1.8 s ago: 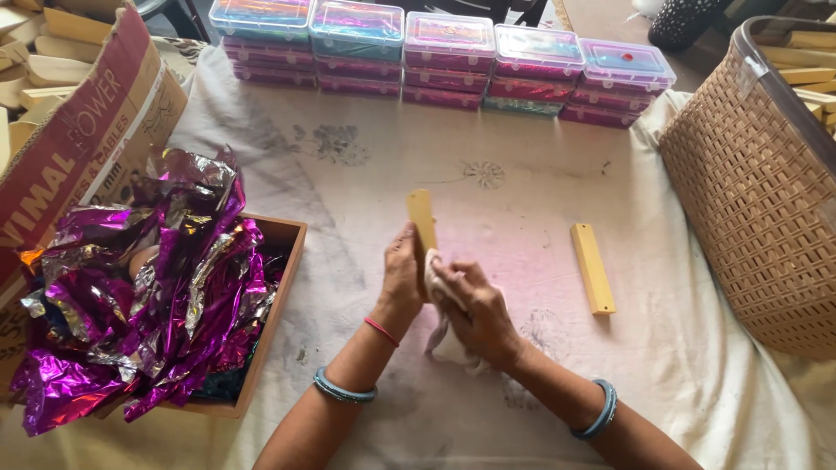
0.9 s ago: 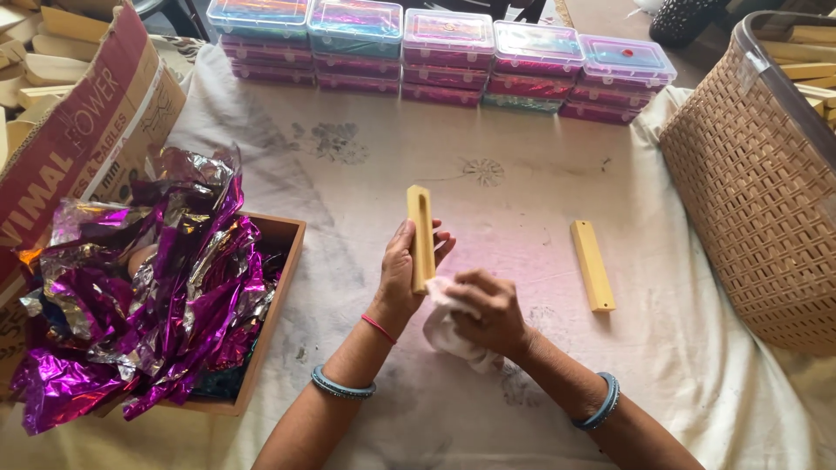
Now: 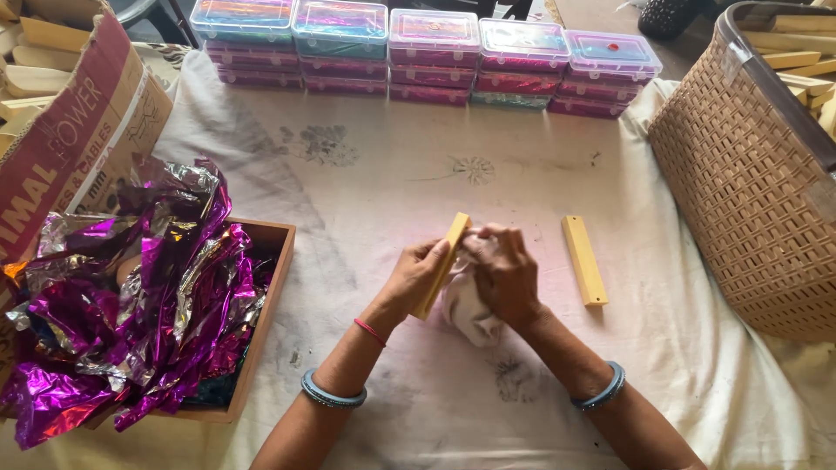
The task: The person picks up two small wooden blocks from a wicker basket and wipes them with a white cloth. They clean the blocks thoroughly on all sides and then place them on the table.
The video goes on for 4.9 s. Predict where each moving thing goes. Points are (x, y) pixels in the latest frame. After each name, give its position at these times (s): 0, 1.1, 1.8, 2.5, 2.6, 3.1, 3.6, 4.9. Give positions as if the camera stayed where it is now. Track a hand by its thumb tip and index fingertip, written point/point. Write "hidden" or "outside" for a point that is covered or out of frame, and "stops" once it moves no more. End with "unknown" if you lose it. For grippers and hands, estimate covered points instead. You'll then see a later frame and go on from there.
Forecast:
grooved wooden block: (441, 265) (460, 289) (365, 237) (365, 246) stops
grooved wooden block: (584, 261) (584, 261) (584, 261) (457, 254) (465, 262) (475, 244) (470, 252) (477, 252)
white cloth: (469, 300) (489, 290) (487, 315) (504, 295) (506, 297) (494, 293) (499, 241) (508, 238)
left hand: (446, 243)/(460, 247) (464, 254)/(467, 276) (359, 210)/(355, 218) (427, 227)/(445, 223) (439, 239)/(451, 235) (442, 256)/(438, 234) (458, 268)/(459, 249) (462, 264)/(464, 259)
right hand: (471, 258)/(457, 246) (500, 236)/(489, 227) (474, 265)/(486, 270) (467, 267)/(472, 238) (473, 268)/(461, 249) (488, 305)/(493, 267) (498, 249)/(496, 231) (509, 249)/(501, 226)

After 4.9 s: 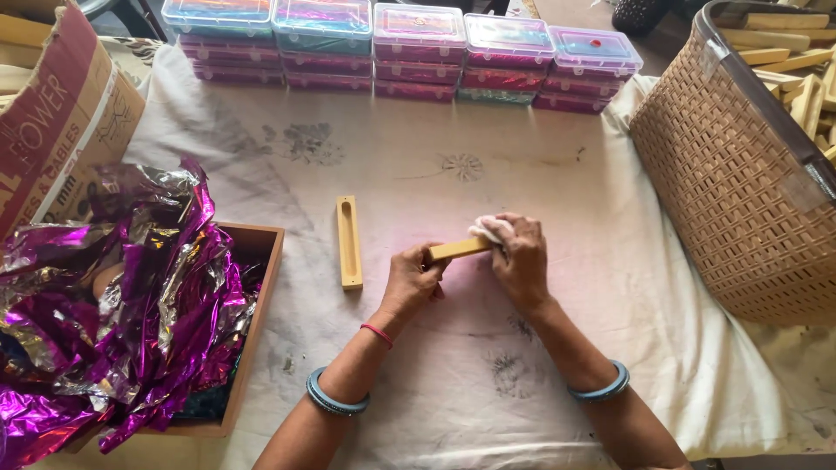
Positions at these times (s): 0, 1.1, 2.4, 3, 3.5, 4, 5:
grooved wooden block: (464, 247) (449, 242) (464, 241) (446, 258) (450, 235) (458, 259) (436, 232)
white cloth: (494, 231) (482, 247) (494, 256) (473, 249) (439, 273) (494, 270) (420, 283)
left hand: (448, 259)/(450, 253) (416, 231)/(433, 251) (443, 254)/(450, 266) (424, 250)/(432, 255) (426, 257)/(434, 264) (436, 260)/(451, 264) (401, 231)/(438, 240)
right hand: (494, 242)/(486, 219) (484, 249)/(479, 242) (496, 240)/(491, 223) (481, 252)/(468, 240) (441, 286)/(431, 268) (494, 230)/(489, 211) (429, 296)/(420, 259)

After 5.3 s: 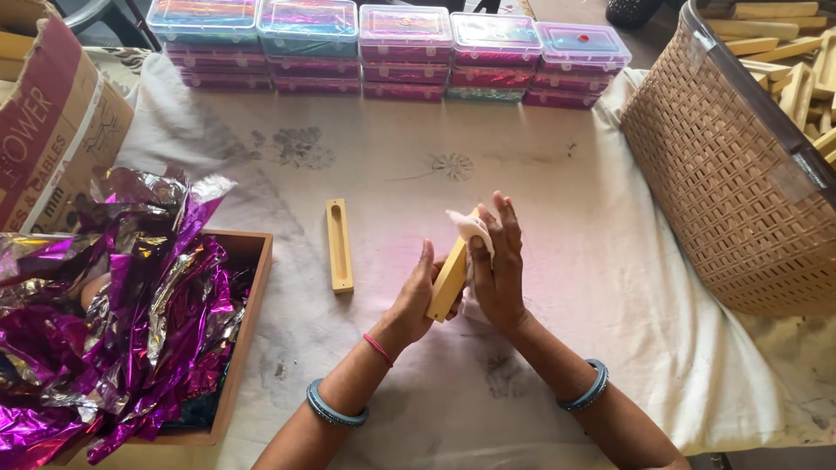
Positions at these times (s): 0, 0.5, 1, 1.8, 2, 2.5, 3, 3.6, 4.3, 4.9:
grooved wooden block: (452, 270) (448, 262) (479, 260) (454, 249) (454, 247) (447, 245) (454, 238) (439, 245) (425, 252) (441, 271)
white cloth: (473, 242) (438, 255) (503, 274) (488, 281) (486, 289) (477, 293) (454, 320) (482, 307) stops
left hand: (424, 241)/(468, 265) (410, 249)/(453, 259) (474, 303)/(483, 263) (450, 265)/(447, 252) (450, 262)/(445, 258) (435, 254)/(435, 237) (439, 266)/(438, 243) (424, 239)/(426, 259) (412, 233)/(431, 236) (438, 247)/(454, 254)
right hand: (478, 238)/(478, 211) (449, 259)/(440, 234) (515, 217)/(508, 215) (484, 233)/(478, 220) (488, 234)/(482, 217) (480, 241)/(466, 224) (444, 285)/(423, 265) (466, 250)/(462, 227) (478, 233)/(480, 221) (480, 239)/(483, 227)

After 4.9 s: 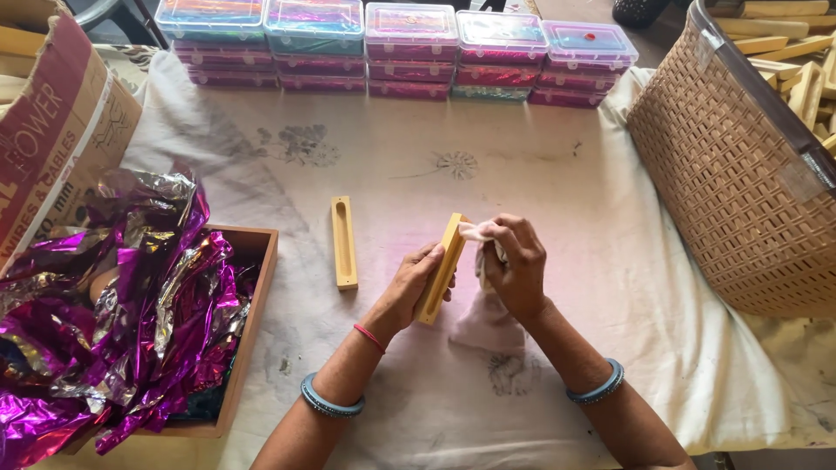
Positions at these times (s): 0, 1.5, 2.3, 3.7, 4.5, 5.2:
grooved wooden block: (443, 269) (427, 253) (430, 255) (446, 267) (423, 259) (442, 240)
white cloth: (487, 300) (449, 308) (444, 314) (472, 287) (479, 287) (508, 287)
left hand: (440, 245)/(456, 252) (423, 237)/(437, 246) (389, 226)/(433, 215) (455, 256)/(454, 265) (392, 221)/(403, 226) (404, 234)/(416, 239)
right hand: (482, 238)/(485, 226) (428, 287)/(432, 279) (425, 300)/(415, 287) (474, 239)/(464, 226) (448, 278)/(434, 255) (506, 330)/(485, 261)

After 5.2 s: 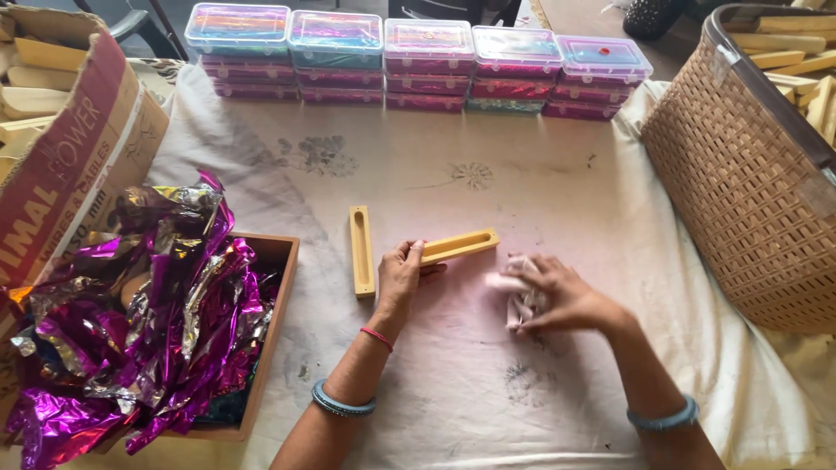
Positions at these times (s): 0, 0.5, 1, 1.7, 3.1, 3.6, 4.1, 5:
grooved wooden block: (456, 247) (456, 248) (450, 254) (465, 243) (430, 247) (427, 288) (436, 279) (346, 263)
white cloth: (521, 294) (496, 225) (465, 240) (532, 216) (503, 247) (434, 250) (511, 214) (668, 253)
left hand: (419, 240)/(430, 245) (445, 266)/(437, 248) (443, 268)/(439, 249) (449, 259)/(437, 244) (403, 224)/(408, 212) (401, 230)/(437, 216) (448, 247)/(457, 258) (332, 227)/(347, 222)
right hand: (519, 335)/(498, 267) (482, 239)/(495, 217) (464, 254)/(456, 230) (510, 219)/(520, 207) (490, 257)/(478, 242) (417, 280)/(423, 246) (502, 219)/(504, 200) (362, 253)/(382, 208)

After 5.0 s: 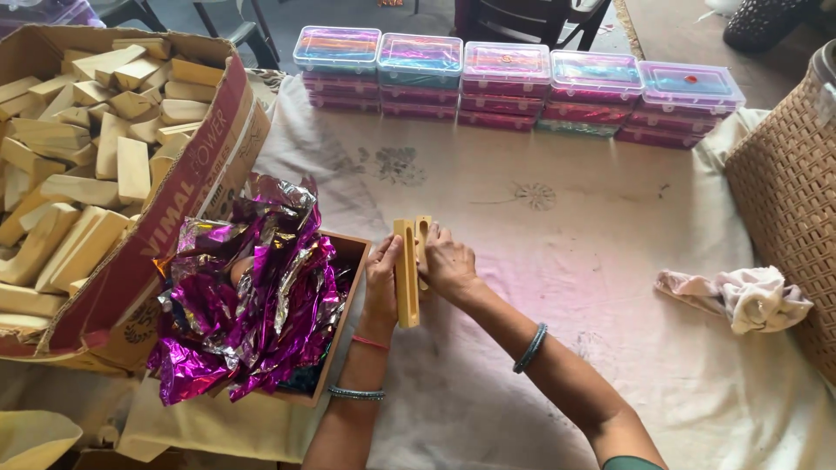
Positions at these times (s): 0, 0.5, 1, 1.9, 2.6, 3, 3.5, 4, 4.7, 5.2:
grooved wooden block: (423, 251) (557, 267) (555, 281) (514, 287) (520, 289) (540, 279) (542, 284) (537, 282) (600, 231) (609, 234)
grooved wooden block: (406, 272) (459, 274) (486, 281) (500, 287) (506, 289) (523, 278) (525, 283) (521, 280) (594, 242) (603, 245)
left hand: (396, 236)/(410, 233) (450, 239)/(465, 243) (471, 246)/(485, 242) (509, 267)/(502, 233) (520, 275)/(503, 228) (528, 295)/(528, 235) (532, 300)/(541, 254) (529, 295)/(531, 266) (507, 281)/(506, 266) (507, 283)/(507, 267)
right hand: (421, 262)/(442, 220) (560, 290)/(572, 266) (558, 298)/(561, 272) (509, 300)/(518, 272) (510, 303)/(513, 278) (521, 301)/(525, 272) (517, 308)/(520, 286) (518, 306)/(521, 284) (618, 253)/(622, 239) (631, 262)/(636, 235)

